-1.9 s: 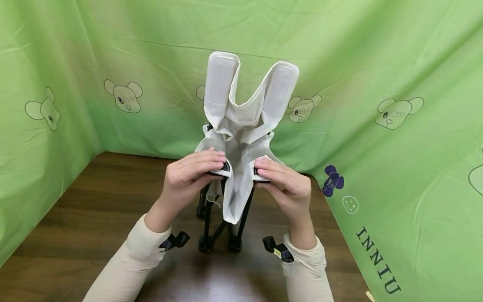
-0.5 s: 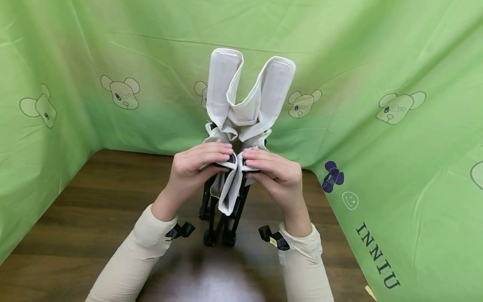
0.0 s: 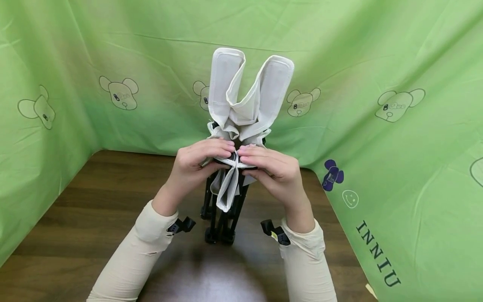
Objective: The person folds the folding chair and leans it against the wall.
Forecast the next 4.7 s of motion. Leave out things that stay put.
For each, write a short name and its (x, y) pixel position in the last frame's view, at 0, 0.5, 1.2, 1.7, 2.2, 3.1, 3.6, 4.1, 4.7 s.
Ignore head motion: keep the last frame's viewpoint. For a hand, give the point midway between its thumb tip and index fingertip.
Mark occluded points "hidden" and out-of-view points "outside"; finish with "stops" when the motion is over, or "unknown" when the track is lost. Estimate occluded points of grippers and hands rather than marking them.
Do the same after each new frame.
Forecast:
left hand: (241, 162) (238, 162) (227, 159) (207, 166) (209, 186) (221, 207) (225, 210) stops
right hand: (255, 167) (257, 167) (273, 164) (291, 165) (295, 172) (265, 194) (255, 206) (251, 209) (249, 210)

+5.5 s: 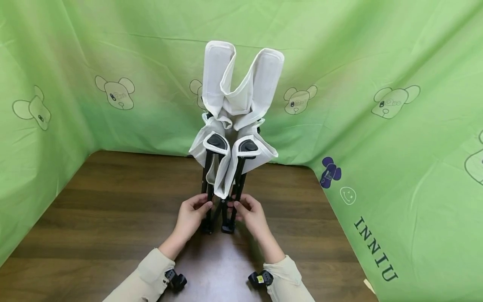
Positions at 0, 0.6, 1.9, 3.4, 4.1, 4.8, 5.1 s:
white folding chair with black legs: (232, 136) (230, 134) (228, 126) (224, 118) stops
left hand: (224, 199) (224, 197) (224, 186) (222, 177) stops
right hand: (246, 201) (245, 198) (242, 188) (240, 177) stops

